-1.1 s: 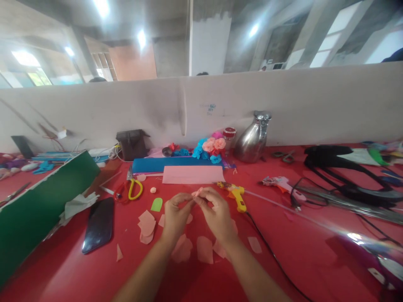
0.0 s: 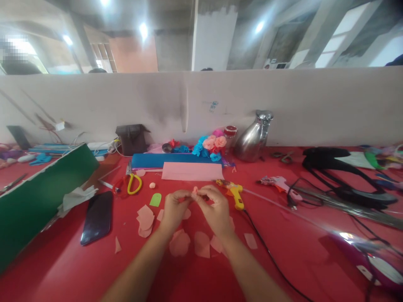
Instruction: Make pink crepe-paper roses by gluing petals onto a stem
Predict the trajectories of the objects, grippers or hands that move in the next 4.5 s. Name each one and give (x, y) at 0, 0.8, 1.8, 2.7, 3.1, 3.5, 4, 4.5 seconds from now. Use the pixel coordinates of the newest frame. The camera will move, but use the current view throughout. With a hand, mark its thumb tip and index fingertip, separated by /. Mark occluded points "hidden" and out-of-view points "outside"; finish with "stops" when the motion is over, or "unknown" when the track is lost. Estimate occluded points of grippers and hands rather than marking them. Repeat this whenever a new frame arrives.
pink paper rosebud on a stem: (195, 191) (193, 193) (195, 187) (195, 194) (195, 187) (192, 185) (189, 183) (185, 179)
yellow hot glue gun: (235, 192) (235, 192) (235, 192) (235, 192) (235, 192) (235, 192) (233, 191) (233, 179)
left hand: (193, 196)/(198, 196) (191, 196)/(197, 199) (198, 199)/(200, 195) (195, 197)/(199, 198) (198, 198)/(201, 196) (195, 195)/(194, 190) (191, 192)/(191, 189) (185, 188)/(185, 187)
right hand: (195, 193)/(193, 196) (192, 195)/(193, 197) (194, 194)/(194, 191) (193, 197)/(194, 197) (194, 193)/(192, 192) (235, 188)/(239, 192) (234, 195)/(236, 199) (225, 186)/(226, 181)

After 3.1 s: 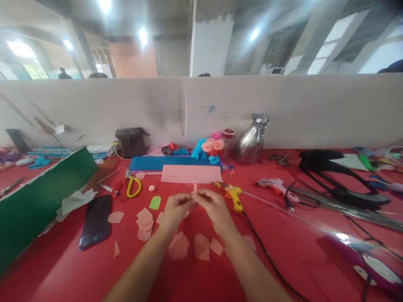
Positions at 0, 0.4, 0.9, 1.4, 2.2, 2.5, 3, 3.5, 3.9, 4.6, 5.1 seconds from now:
pink paper rosebud on a stem: (195, 190) (191, 187) (188, 185) (184, 182) (157, 185) (175, 194) (201, 213) (181, 192) (186, 195) stops
yellow hot glue gun: (233, 195) (233, 195) (232, 193) (231, 181) (228, 184) (233, 186) (237, 184) (230, 183) (219, 195) (210, 201) (209, 202)
pink crepe-paper petal: hidden (180, 213) (180, 213) (180, 213) (180, 213) (180, 213) (183, 209) (186, 207) (190, 210) stops
left hand: (198, 200)/(200, 198) (194, 197)/(193, 192) (191, 194)/(190, 191) (185, 190)/(184, 190) (160, 189)/(159, 187) (181, 215)/(182, 213) (198, 230)/(196, 227) (181, 205)/(182, 204) (188, 207)/(188, 208) (188, 208)/(188, 209) (191, 212)/(188, 211)
right hand: (193, 195)/(191, 194) (234, 190)/(238, 194) (233, 197)/(235, 201) (224, 188)/(224, 183) (222, 181)/(224, 183) (226, 180)/(229, 181) (228, 181)/(230, 180) (221, 190)/(224, 187) (216, 200)/(221, 207) (211, 203)/(215, 212) (210, 203)/(214, 212)

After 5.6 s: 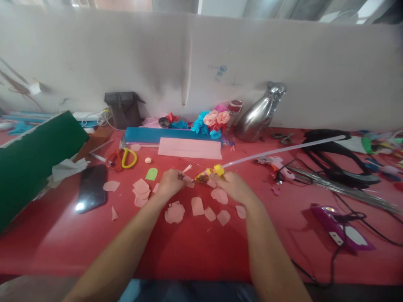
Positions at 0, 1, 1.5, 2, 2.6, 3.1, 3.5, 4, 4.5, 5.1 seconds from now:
pink paper rosebud on a stem: (186, 169) (182, 164) (185, 165) (179, 154) (194, 163) stops
yellow hot glue gun: (212, 173) (227, 167) (238, 171) stops
pink crepe-paper petal: (190, 182) (190, 178) (194, 180) (202, 163) (203, 161) (198, 161) (197, 160) stops
left hand: (188, 180)/(186, 183) (187, 177)/(188, 177) (191, 179)/(190, 165) (184, 164)/(185, 163) (198, 171)/(202, 178) (198, 172)/(199, 179) (196, 172)/(195, 179) (196, 172)/(195, 179) (194, 171)/(191, 179) (194, 171)/(195, 178)
right hand: (211, 174)/(215, 184) (226, 163)/(224, 174) (205, 170)/(202, 167) (207, 158)/(203, 159) (213, 156)/(206, 156) (206, 159)/(200, 158) (204, 160)/(199, 159) (207, 163)/(202, 156) (197, 166)/(193, 161) (195, 167)/(193, 168)

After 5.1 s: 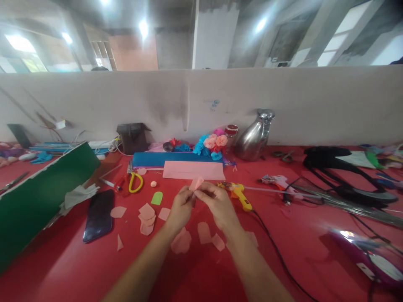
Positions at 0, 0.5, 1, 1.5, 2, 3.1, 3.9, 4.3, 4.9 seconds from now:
pink paper rosebud on a stem: (197, 185) (199, 186) (200, 185) (201, 185) (199, 186) (193, 184) (193, 183) (191, 179) (193, 183)
yellow hot glue gun: (239, 193) (239, 193) (239, 193) (239, 193) (239, 193) (239, 193) (239, 193) (233, 188) (250, 181)
pink crepe-paper petal: (196, 184) (198, 185) (198, 185) (199, 185) (200, 184) (194, 182) (194, 180) (192, 176) (194, 183)
left hand: (196, 194)/(198, 201) (196, 196)/(201, 201) (197, 194)/(196, 193) (196, 198)/(197, 193) (195, 192)/(194, 193) (193, 192)/(190, 192) (192, 190)/(189, 189) (191, 190)/(188, 186) (193, 194)/(190, 191)
right hand: (197, 191)/(195, 192) (197, 190)/(196, 191) (197, 190)/(196, 189) (200, 188)/(197, 189) (198, 189)/(196, 192) (191, 193)/(194, 186) (195, 192)/(194, 193) (228, 188)/(230, 191) (241, 190)/(242, 185)

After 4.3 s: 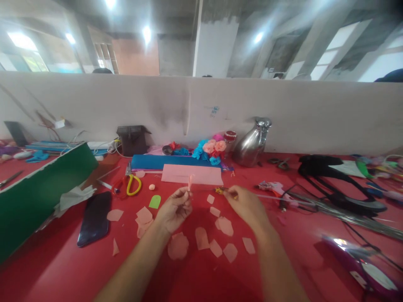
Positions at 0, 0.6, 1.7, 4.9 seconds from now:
yellow hot glue gun: (230, 194) (248, 186) (217, 196) (217, 196)
pink crepe-paper petal: (191, 180) (193, 187) (190, 187) (191, 190)
right hand: (226, 193)/(227, 196) (238, 196)/(239, 190) (212, 202)/(212, 197) (213, 202)/(214, 197)

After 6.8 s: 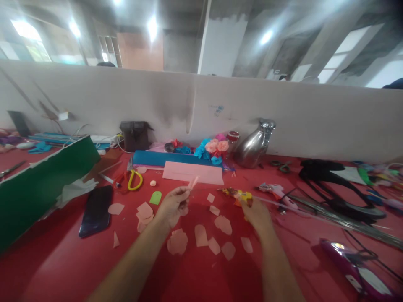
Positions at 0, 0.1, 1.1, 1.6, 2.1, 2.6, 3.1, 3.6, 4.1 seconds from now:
left hand: (191, 191)/(189, 191) (192, 192)/(189, 191) (196, 194)/(193, 191) (198, 196)/(195, 192) (194, 191)/(192, 191) stops
right hand: (242, 199)/(245, 202) (243, 198)/(246, 197) (199, 193)/(196, 192) (199, 193)/(196, 193) (198, 194)/(193, 196) stops

